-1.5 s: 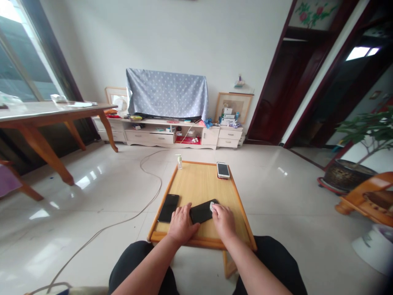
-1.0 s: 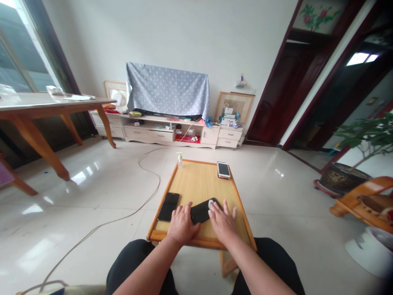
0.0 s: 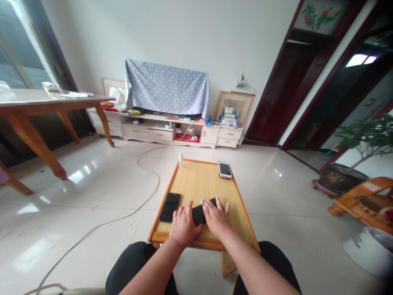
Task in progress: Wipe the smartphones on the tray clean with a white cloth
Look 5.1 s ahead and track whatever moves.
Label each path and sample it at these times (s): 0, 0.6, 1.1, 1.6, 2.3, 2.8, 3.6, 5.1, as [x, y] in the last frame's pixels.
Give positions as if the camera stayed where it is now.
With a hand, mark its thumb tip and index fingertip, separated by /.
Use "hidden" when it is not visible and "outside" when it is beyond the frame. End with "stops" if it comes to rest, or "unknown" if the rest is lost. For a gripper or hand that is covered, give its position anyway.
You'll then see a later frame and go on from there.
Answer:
white cloth: [204, 203] [212, 201] [196, 209] [198, 212] [218, 204] [212, 209] [208, 203] [210, 214]
right hand: [207, 207]/[204, 202] [210, 209]/[208, 202] [199, 212]/[195, 205] [203, 217]/[198, 210] [220, 210]/[218, 204] [211, 220]/[207, 211] [205, 211]/[202, 205] [211, 226]/[206, 215]

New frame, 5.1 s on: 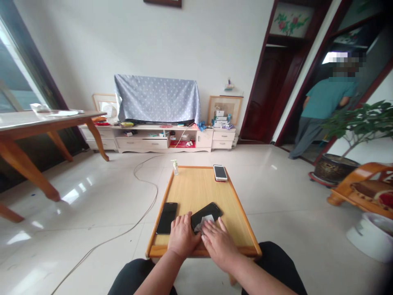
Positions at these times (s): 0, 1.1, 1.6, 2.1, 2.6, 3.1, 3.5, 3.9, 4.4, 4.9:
black smartphone with plain back: [204, 216] [213, 212] [218, 223] [211, 220] [207, 217] stops
white cloth: [206, 221] [227, 217] [237, 217] [214, 223] [205, 224] [202, 212] [199, 213] [199, 219] [211, 205] [213, 208]
left hand: [197, 233]/[192, 215] [204, 222]/[204, 217] [215, 242]/[211, 232] [203, 237]/[197, 217] [198, 235]/[194, 215] [198, 234]/[191, 212] [197, 233]/[190, 212] [194, 232]/[190, 212] [200, 235]/[192, 215] [200, 234]/[193, 216]
right hand: [207, 233]/[202, 223] [234, 221]/[228, 217] [241, 220]/[237, 216] [213, 233]/[209, 224] [203, 231]/[199, 222] [201, 219]/[196, 213] [198, 220]/[194, 213] [196, 232]/[191, 222] [208, 209]/[208, 205] [213, 216]/[212, 208]

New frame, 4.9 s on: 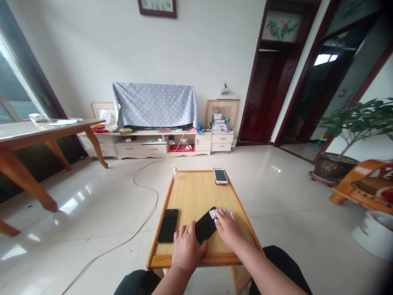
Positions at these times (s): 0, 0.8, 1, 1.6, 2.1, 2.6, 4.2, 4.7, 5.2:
black smartphone with plain back: [206, 225] [208, 222] [208, 221] [204, 214] [200, 208] [217, 202] [221, 176] stops
white cloth: [215, 214] [211, 227] [211, 231] [209, 229] [207, 232] [213, 229] stops
right hand: [215, 222]/[213, 213] [215, 241]/[211, 228] [218, 244]/[210, 234] [219, 245]/[214, 228] [223, 240]/[216, 229] [241, 198]/[237, 207] [229, 176]/[229, 179] stops

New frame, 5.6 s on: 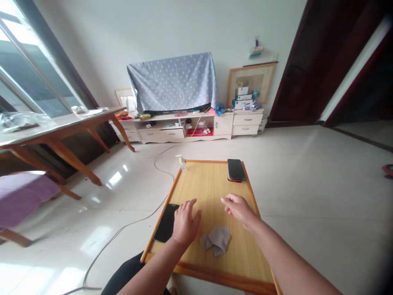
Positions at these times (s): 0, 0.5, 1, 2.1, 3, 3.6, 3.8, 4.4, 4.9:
black smartphone with white back label: [167, 222] [177, 218] [186, 224] [185, 226] [185, 227] [187, 224] stops
white cloth: [216, 240] [213, 239] [210, 234] [189, 212] [190, 211] [186, 231] [196, 214] [179, 230] [191, 227]
left hand: [199, 212]/[197, 202] [173, 240]/[173, 228] [168, 261]/[160, 235] [161, 257]/[153, 231] [163, 254]/[153, 229] [164, 254]/[154, 230] [163, 255]/[155, 230] [158, 258]/[156, 236] [161, 270]/[160, 255]
right hand: [223, 199]/[226, 206] [213, 243]/[215, 244] [208, 251]/[205, 251] [168, 241]/[166, 231] [170, 234]/[171, 223] [165, 259]/[164, 243] [174, 243]/[175, 232] [157, 261]/[154, 247] [170, 272]/[170, 252]

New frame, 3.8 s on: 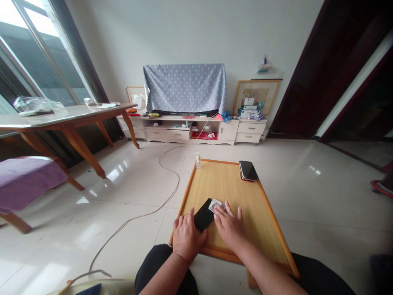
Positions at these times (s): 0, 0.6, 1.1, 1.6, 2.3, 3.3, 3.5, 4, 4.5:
black smartphone with white back label: [204, 215] [206, 217] [208, 224] [221, 218] [219, 214] [217, 212] [213, 214] [214, 213] [219, 209]
white cloth: [216, 206] [200, 220] [213, 220] [233, 224] [228, 207] [209, 213] [219, 199] [224, 202] [207, 208]
left hand: [202, 230]/[194, 209] [198, 232]/[195, 215] [206, 239]/[202, 229] [211, 219]/[211, 225] [214, 227]/[208, 207] [205, 220]/[202, 202] [210, 225]/[202, 201] [211, 224]/[204, 203] [207, 220]/[204, 203]
right hand: [215, 219]/[211, 213] [203, 231]/[196, 223] [214, 241]/[209, 228] [244, 230]/[239, 227] [232, 215]/[228, 210] [208, 221]/[201, 213] [219, 206]/[216, 199] [223, 212]/[222, 204] [210, 216]/[204, 207]

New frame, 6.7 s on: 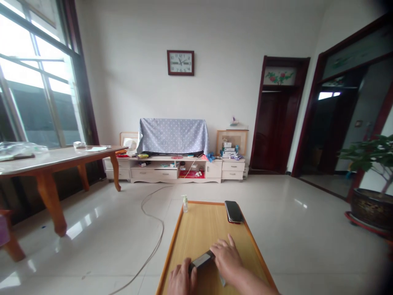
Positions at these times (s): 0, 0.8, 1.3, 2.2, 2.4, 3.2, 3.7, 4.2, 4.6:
black smartphone with white back label: [202, 261] [229, 219] [240, 212] [237, 207] [237, 207] [238, 204] [238, 203] [236, 204] [220, 214]
left hand: [192, 270]/[192, 264] [193, 262]/[186, 253] [197, 260]/[190, 252] unknown
right hand: [218, 256]/[211, 254] [233, 227]/[234, 231] [244, 215]/[244, 216] [241, 210]/[244, 211] [241, 209]/[244, 210] [243, 208]/[245, 208] [245, 204]/[246, 204] [239, 206]/[239, 208] unknown

